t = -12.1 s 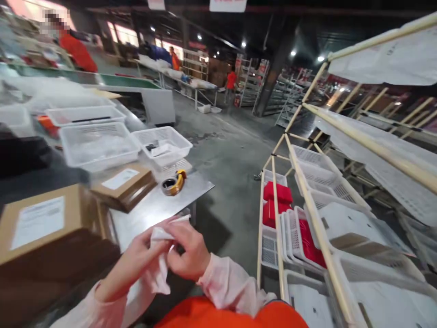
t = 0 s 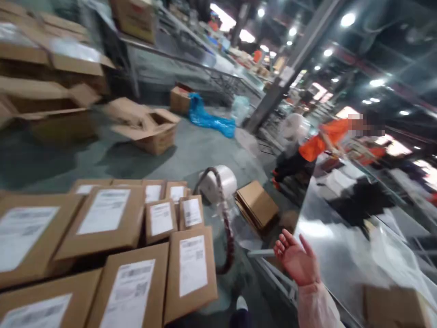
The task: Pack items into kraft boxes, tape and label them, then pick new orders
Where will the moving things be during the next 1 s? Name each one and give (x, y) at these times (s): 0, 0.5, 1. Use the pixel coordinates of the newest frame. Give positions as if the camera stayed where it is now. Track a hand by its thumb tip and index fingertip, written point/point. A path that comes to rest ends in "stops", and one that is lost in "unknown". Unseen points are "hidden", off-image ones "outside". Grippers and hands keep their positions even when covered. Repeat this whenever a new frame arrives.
right hand: (296, 234)/(283, 232) outside unknown

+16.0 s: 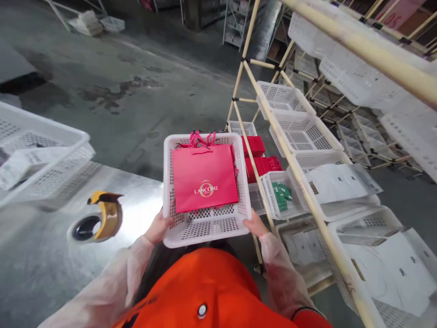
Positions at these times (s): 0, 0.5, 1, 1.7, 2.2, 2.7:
white perforated plastic basket: (205, 190) (205, 197) (206, 204) (199, 198) (194, 191) (198, 192)
stack of red Lancome paper bags: (204, 177) (204, 182) (201, 166) (201, 173) (251, 37) (271, 53)
left hand: (176, 219)/(178, 208) (168, 228)/(172, 216) (169, 227)/(172, 215) (162, 225)/(168, 213) (158, 224)/(165, 214) (158, 225)/(165, 213)
right hand: (243, 219)/(241, 205) (219, 214)/(200, 193) (228, 181)/(222, 170) (226, 184)/(213, 174) (275, 144)/(290, 127) (290, 153)/(319, 150)

